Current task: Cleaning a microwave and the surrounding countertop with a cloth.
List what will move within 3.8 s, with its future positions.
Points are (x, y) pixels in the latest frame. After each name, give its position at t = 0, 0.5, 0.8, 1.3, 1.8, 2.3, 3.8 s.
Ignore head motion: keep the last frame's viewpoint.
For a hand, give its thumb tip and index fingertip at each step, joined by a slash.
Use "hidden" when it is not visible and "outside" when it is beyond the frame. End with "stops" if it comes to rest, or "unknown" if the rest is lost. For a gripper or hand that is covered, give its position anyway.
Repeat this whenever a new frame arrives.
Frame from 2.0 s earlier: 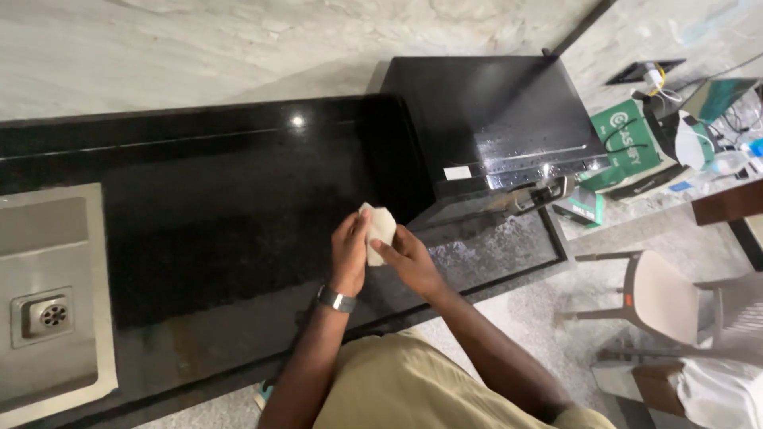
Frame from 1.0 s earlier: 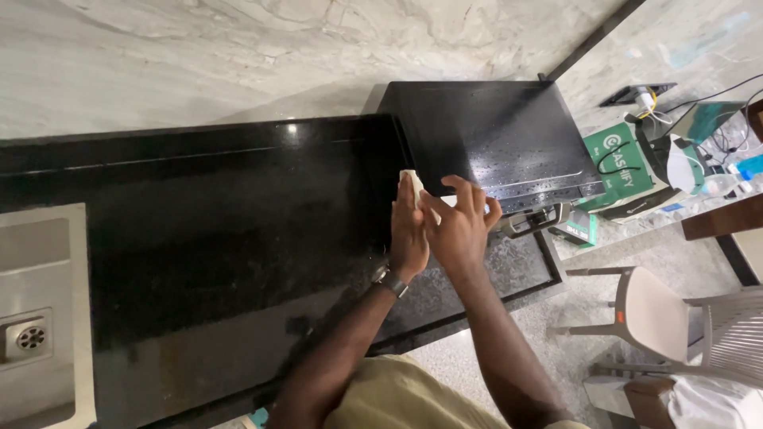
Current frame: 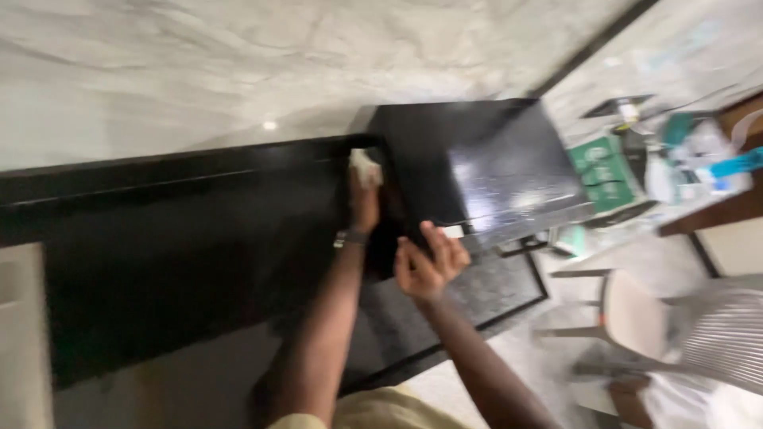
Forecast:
white cloth: (365, 167) (361, 205) (356, 242) (426, 242) (406, 248) (374, 286) (455, 226)
left hand: (373, 168)/(359, 155) (370, 219)/(362, 203) (366, 256)/(355, 236) (431, 278)/(428, 229) (402, 262)/(416, 247) (364, 297)/(369, 278) (454, 247)/(457, 234)
right hand: (403, 239)/(405, 231) (387, 247)/(389, 234) (395, 245)/(389, 227) (433, 259)/(447, 244) (395, 270)/(412, 258) (365, 302)/(377, 281) (462, 243)/(460, 230)

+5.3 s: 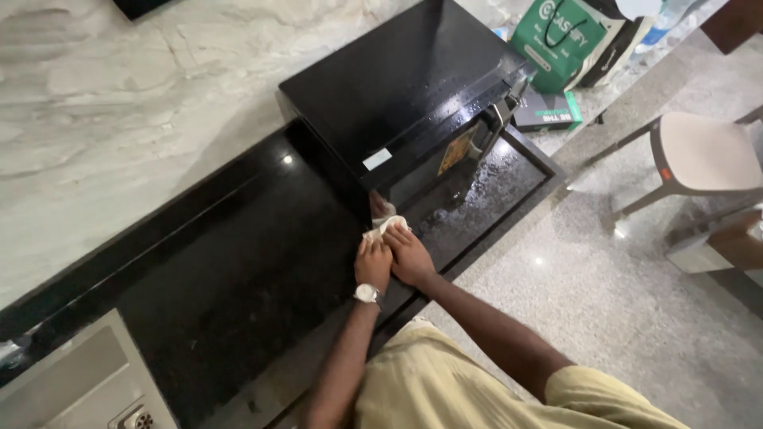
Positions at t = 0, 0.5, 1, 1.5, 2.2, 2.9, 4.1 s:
white cloth: (386, 229) (386, 258) (384, 260) (395, 257) (434, 141) (460, 124) (477, 155)
left hand: (384, 247)/(382, 240) (375, 265)/(375, 263) (379, 275)/(373, 253) (392, 265)/(385, 254) (423, 168)/(423, 157) (439, 138)/(441, 130) (467, 167)/(469, 155)
right hand: (389, 253)/(383, 229) (392, 276)/(382, 254) (395, 271)/(384, 253) (411, 249)/(401, 242) (458, 154)/(445, 141) (470, 124)/(470, 116) (485, 155)/(480, 151)

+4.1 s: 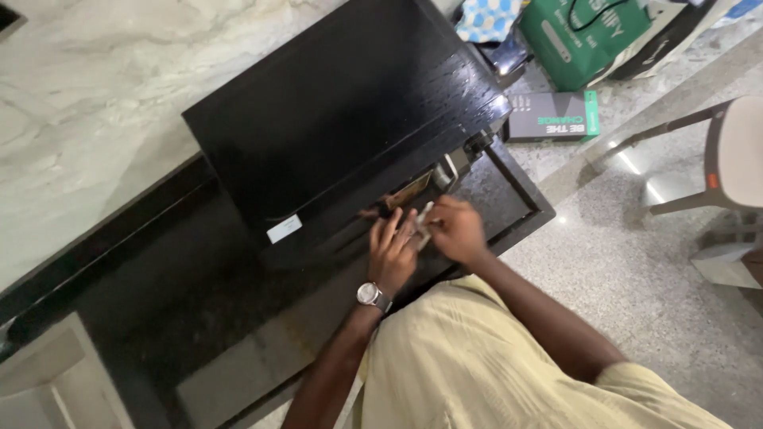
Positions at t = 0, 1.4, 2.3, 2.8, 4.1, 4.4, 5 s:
white cloth: (423, 224) (457, 178) (443, 193) (445, 196) (444, 166) (384, 128) (371, 109)
left hand: (411, 236)/(415, 222) (445, 199)/(439, 182) (439, 205)/(436, 190) (429, 209)/(432, 199) (425, 179)/(413, 155) (359, 129)/(350, 105) (355, 115)/(329, 89)
right hand: (431, 227)/(426, 222) (454, 189)/(472, 164) (446, 203)/(449, 189) (447, 207)/(448, 192) (455, 160)/(484, 154) (401, 131)/(412, 93) (382, 83)/(390, 75)

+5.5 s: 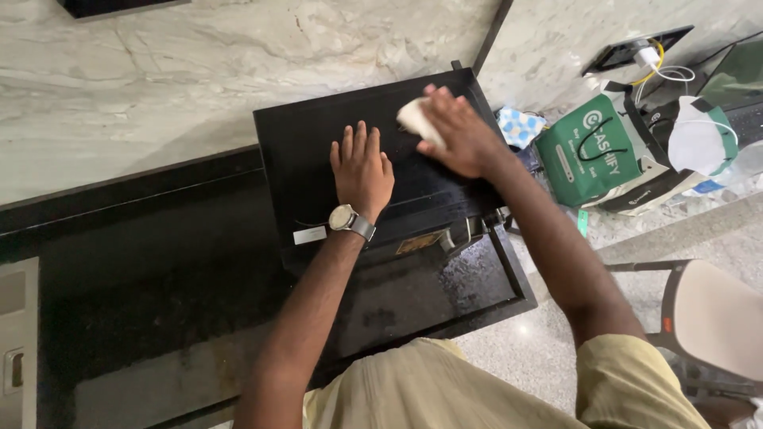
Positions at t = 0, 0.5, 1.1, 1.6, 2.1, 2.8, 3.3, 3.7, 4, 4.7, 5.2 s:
white cloth: (421, 122) (424, 83) (439, 121) (381, 99) (389, 125) (310, 139) (300, 189) (309, 227) (325, 223) (305, 243) (270, 219)
left hand: (384, 151)/(372, 124) (398, 160)/(376, 128) (391, 156)/(361, 124) (390, 147)/(352, 117) (408, 140)/(362, 105) (325, 134)/(290, 102) (312, 194)/(270, 163) (323, 225)/(277, 203) (341, 226)/(298, 199) (329, 262)/(291, 205) (265, 237)/(232, 202)
right hand: (420, 151)/(420, 104) (404, 101)/(423, 61) (431, 149)/(433, 112) (361, 119)/(385, 83) (436, 99)/(440, 87) (433, 108)/(441, 88) (427, 99)/(437, 76) (409, 93)/(420, 67) (340, 195)/(343, 173) (314, 241)/(318, 229) (270, 235)/(263, 205)

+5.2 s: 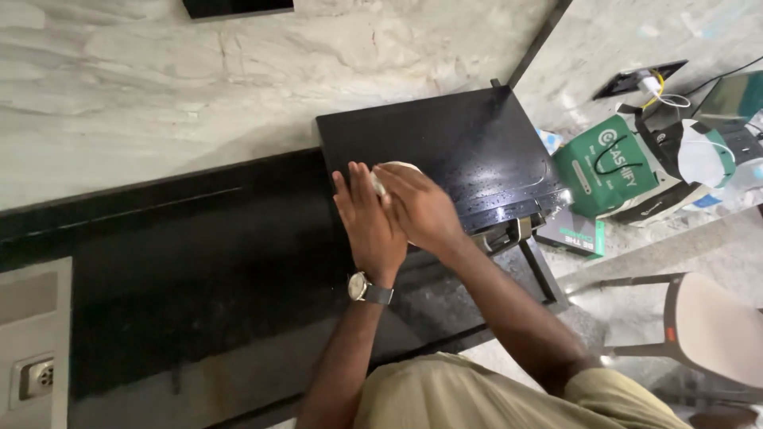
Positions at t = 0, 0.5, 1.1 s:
white cloth: (391, 180) (408, 149) (514, 143)
left hand: (390, 195)/(363, 164) (404, 201)/(377, 172) (408, 205)/(381, 177)
right hand: (392, 194)/(385, 168) (405, 164)/(396, 141) (495, 151)/(513, 130)

